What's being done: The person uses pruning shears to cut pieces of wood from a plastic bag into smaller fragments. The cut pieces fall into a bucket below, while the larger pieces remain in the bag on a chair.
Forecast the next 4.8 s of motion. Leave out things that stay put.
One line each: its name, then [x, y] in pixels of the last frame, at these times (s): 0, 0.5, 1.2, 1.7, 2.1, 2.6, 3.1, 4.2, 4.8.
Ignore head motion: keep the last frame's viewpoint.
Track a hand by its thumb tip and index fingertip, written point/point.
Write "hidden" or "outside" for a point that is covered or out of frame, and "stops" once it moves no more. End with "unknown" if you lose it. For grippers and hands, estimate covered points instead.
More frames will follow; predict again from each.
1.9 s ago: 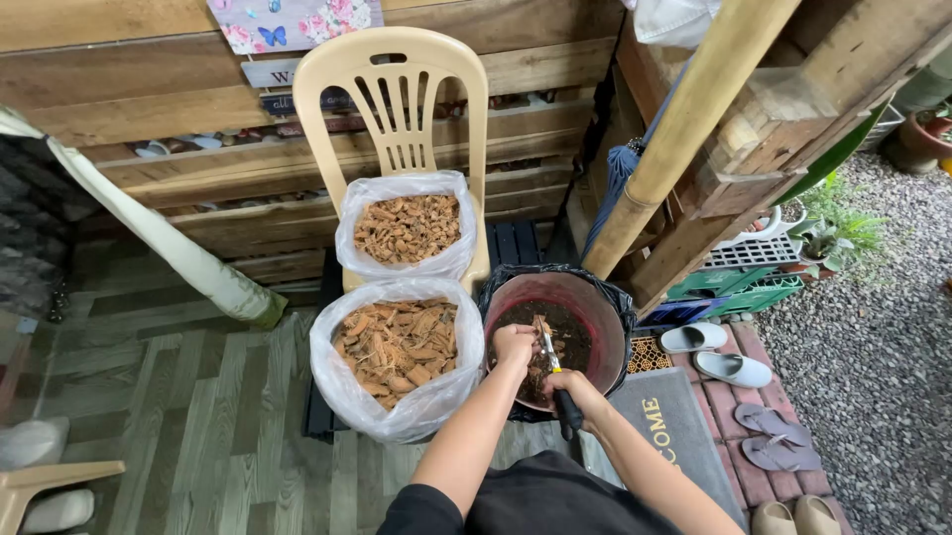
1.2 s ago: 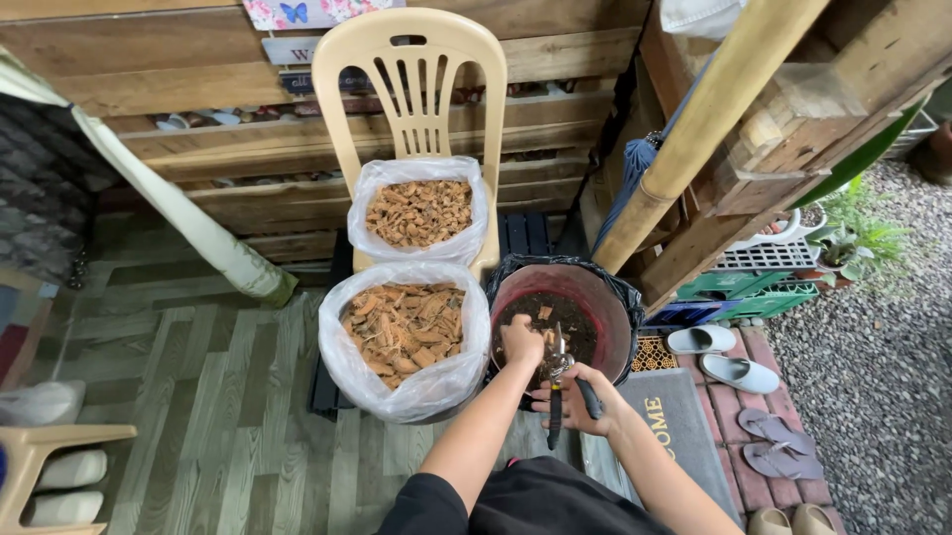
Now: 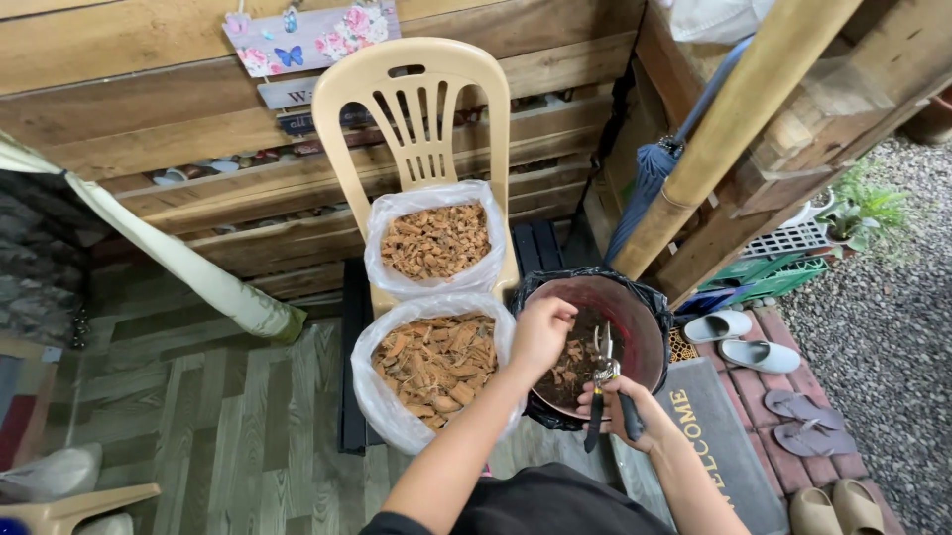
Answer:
pruning shears with black and yellow handles: [607, 382] [503, 377] [496, 375] [486, 365] [492, 358] [459, 310] [471, 314] [451, 293] [452, 292]
flat brown wood piece: hidden hidden [448, 321] [448, 320] [448, 318] [423, 245] [424, 278] [431, 250] [437, 260]
left hand: [566, 319]/[575, 315] [455, 329]/[456, 321] [443, 333]/[444, 314] [438, 323]/[445, 315] [440, 320]/[443, 317] [416, 247]/[421, 235] [425, 281]/[431, 270] [434, 248]/[435, 240] [437, 256]/[437, 248]
right hand: [610, 383]/[586, 386] [511, 375]/[484, 394] [496, 390]/[483, 385] [482, 377]/[474, 384] [492, 369]/[477, 382] [453, 324]/[450, 318] [470, 328]/[452, 321] [440, 305]/[443, 307] [444, 307]/[449, 315]

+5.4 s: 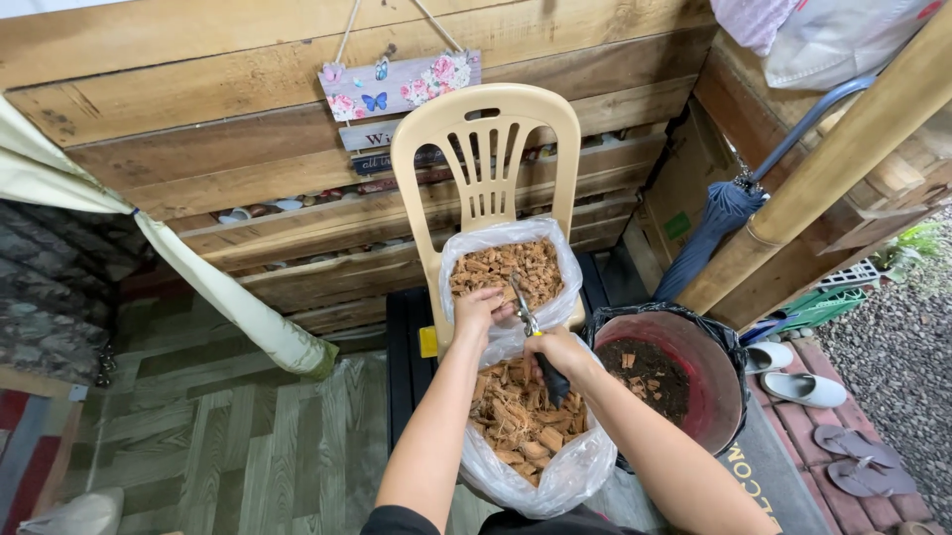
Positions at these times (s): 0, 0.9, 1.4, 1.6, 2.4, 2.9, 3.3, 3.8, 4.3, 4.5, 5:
pruning shears with black and yellow handles: [534, 333] [530, 332] [527, 330] [524, 330] [526, 330] [527, 329] [532, 326] [533, 325] [529, 326] [529, 326] [567, 335]
left hand: [500, 297]/[502, 288] [506, 289]/[507, 284] [499, 287]/[498, 278] [501, 288]/[502, 280] [502, 291]/[502, 285] [503, 291]/[502, 285] [502, 299]/[503, 296] [501, 285]/[498, 283] [508, 290]/[509, 286] [507, 291]/[507, 288] [527, 319]/[524, 317]
right hand: [527, 350]/[529, 358] [520, 346]/[524, 352] [519, 348]/[515, 351] [517, 345]/[515, 350] [520, 343]/[520, 353] [522, 343]/[523, 353] [525, 337]/[521, 345] [525, 339]/[523, 342] [521, 339]/[521, 342] [520, 338]/[524, 347] [571, 328]/[541, 337]

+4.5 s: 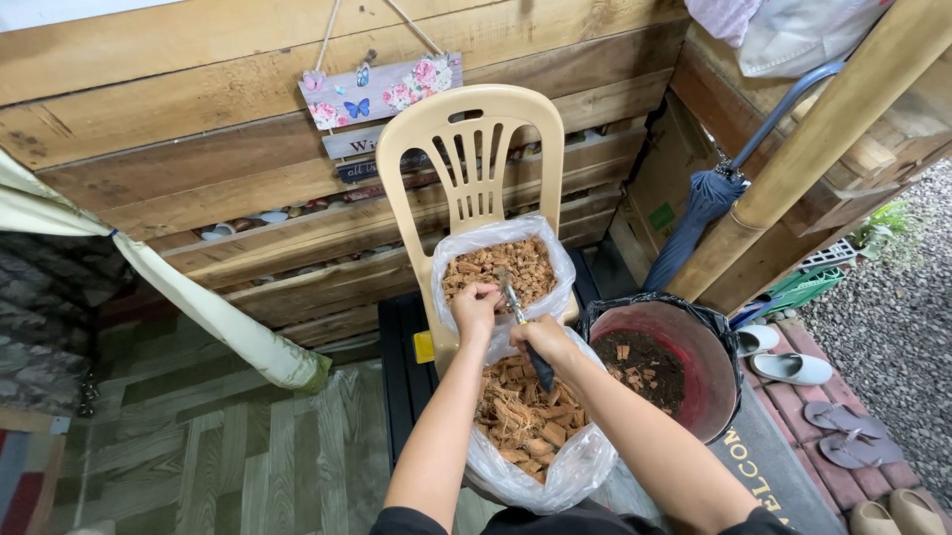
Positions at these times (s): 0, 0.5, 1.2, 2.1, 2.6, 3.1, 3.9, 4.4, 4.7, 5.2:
pruning shears with black and yellow handles: [522, 324] [560, 332] [591, 404] [541, 340] [524, 317] [525, 322] [537, 317] [542, 310] stops
brown wood piece: hidden hidden hidden [500, 292] [495, 286] [497, 293] [508, 284] [513, 278] [508, 270] [512, 282]
left hand: [498, 290]/[498, 287] [519, 317]/[516, 316] [529, 358]/[520, 355] [494, 293]/[491, 283] [492, 287]/[491, 280] [492, 292]/[491, 285] [510, 282]/[510, 275] [508, 278]/[508, 272] [501, 276]/[499, 263] [510, 281]/[511, 275]
right hand: [513, 336]/[518, 345] [564, 325]/[534, 335] [605, 387]/[560, 410] [535, 363]/[526, 363] [517, 335]/[517, 338] [518, 338]/[528, 343] [532, 335]/[531, 342] [536, 324]/[531, 326] [535, 333]/[525, 331] [532, 323]/[532, 330]

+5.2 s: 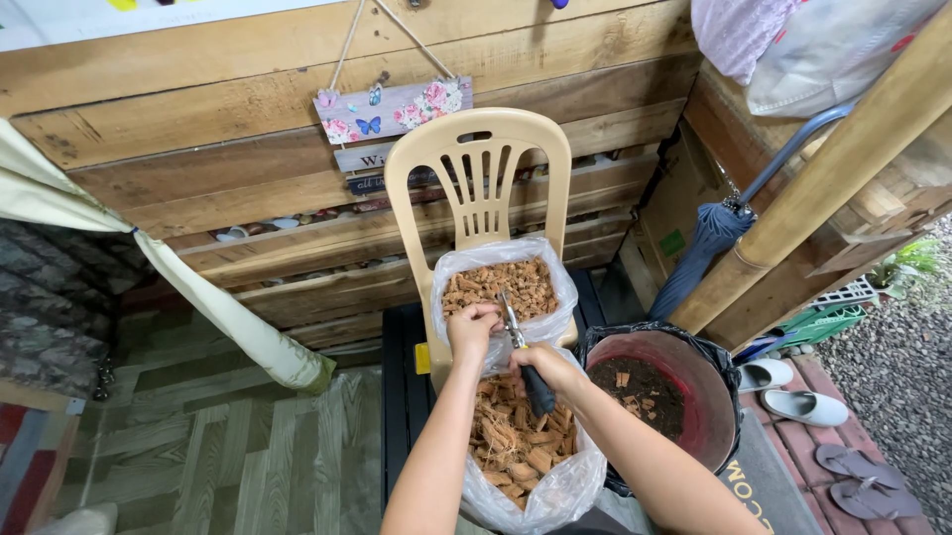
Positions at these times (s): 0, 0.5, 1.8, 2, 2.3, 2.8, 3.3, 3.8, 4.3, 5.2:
pruning shears with black and yellow handles: [521, 346] [518, 348] [560, 365] [562, 390] [558, 402] [580, 444] [577, 438] [555, 421] [528, 358] [522, 350]
brown wood piece: hidden hidden hidden hidden hidden hidden [505, 378] [489, 346] [492, 306] [494, 307]
left hand: [496, 313]/[498, 306] [495, 318]/[498, 311] [474, 341]/[477, 330] [525, 343]/[513, 328] [532, 358]/[541, 348] [509, 401]/[513, 389] [500, 376]/[499, 374] [487, 351]/[489, 343] [492, 310]/[491, 298] [494, 306]/[496, 297]
right hand: [514, 360]/[513, 368] [510, 358]/[503, 363] [571, 357]/[533, 375] [575, 383]/[532, 399] [599, 379]/[531, 415] [602, 437]/[552, 455] [603, 452]/[548, 447] [570, 437]/[536, 427] [528, 378]/[516, 367] [515, 365]/[513, 368]

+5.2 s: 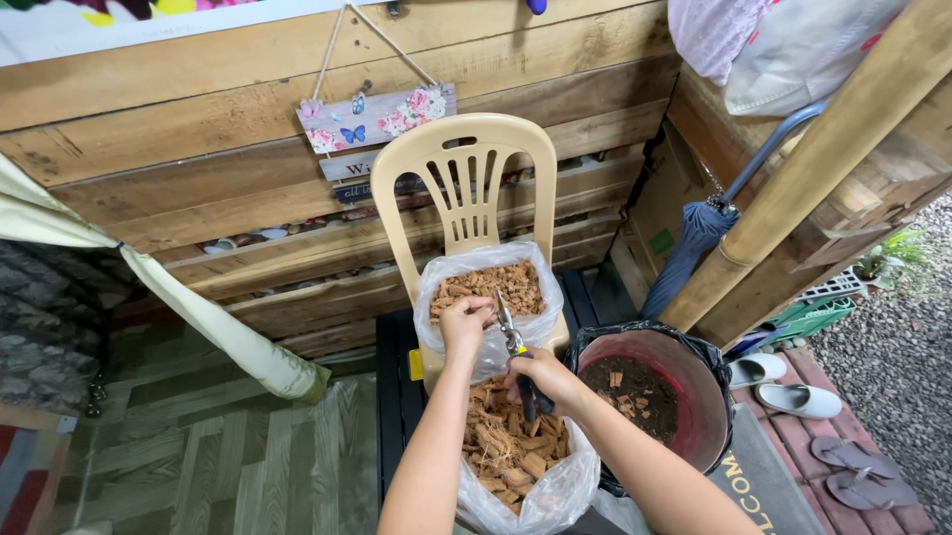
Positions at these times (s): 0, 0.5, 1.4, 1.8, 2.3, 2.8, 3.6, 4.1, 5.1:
pruning shears with black and yellow handles: [518, 349] [520, 350] [518, 352] [516, 352] [513, 350] [512, 352] [583, 408] [581, 436] [554, 431]
left hand: [489, 307]/[491, 298] [488, 305]/[490, 298] [491, 309]/[492, 303] [488, 313]/[490, 305] [485, 308]/[486, 300] [481, 308]/[483, 304] [504, 386]/[519, 386] [512, 413]/[513, 401] [496, 365]/[497, 359]
right hand: [511, 365]/[509, 368] [514, 367]/[512, 368] [510, 370]/[511, 374] [511, 370]/[507, 372] [507, 369]/[504, 364] [512, 364]/[503, 370] [594, 425]/[567, 424] [588, 454]/[564, 448] [557, 450]/[539, 441]

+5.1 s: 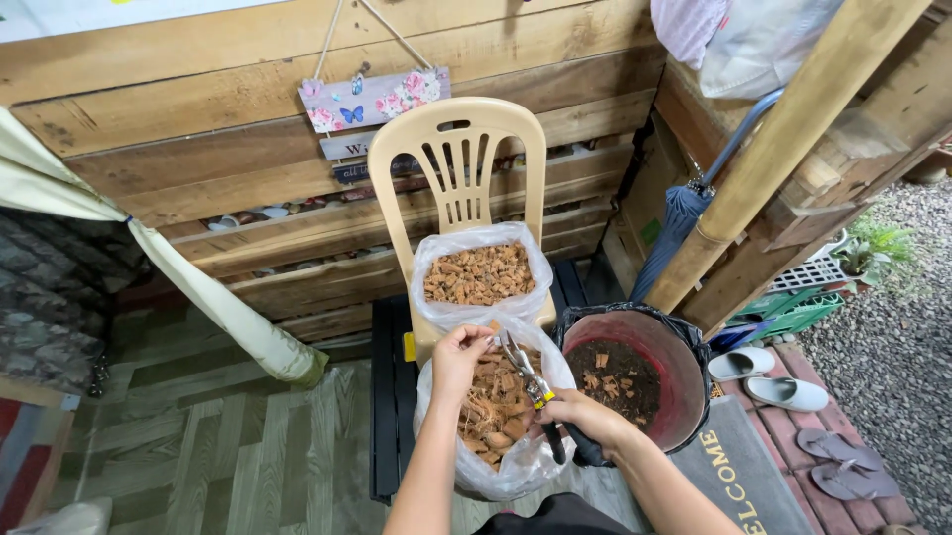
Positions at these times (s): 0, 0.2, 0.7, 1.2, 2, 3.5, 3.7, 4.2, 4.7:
pruning shears with black and yellow handles: [541, 398] [533, 371] [518, 312] [519, 308] [519, 313] [580, 380] [575, 391] [563, 400] [556, 395]
thin brown wood piece: [489, 328] [491, 312] [488, 276] [500, 278] [495, 275] hidden hidden hidden hidden
left hand: [488, 339]/[489, 333] [490, 321]/[485, 311] [478, 274]/[483, 267] [497, 275]/[499, 273] [493, 277]/[494, 269] [498, 400]/[499, 374] [477, 407]/[482, 389] [490, 412]/[489, 394] [498, 380]/[496, 372]
right hand: [544, 415]/[528, 409] [532, 391]/[522, 384] [511, 327]/[511, 328] [509, 321]/[511, 327] [512, 325]/[510, 326] [587, 402]/[559, 381] [581, 411]/[556, 394] [566, 415]/[546, 408] [562, 409]/[540, 407]

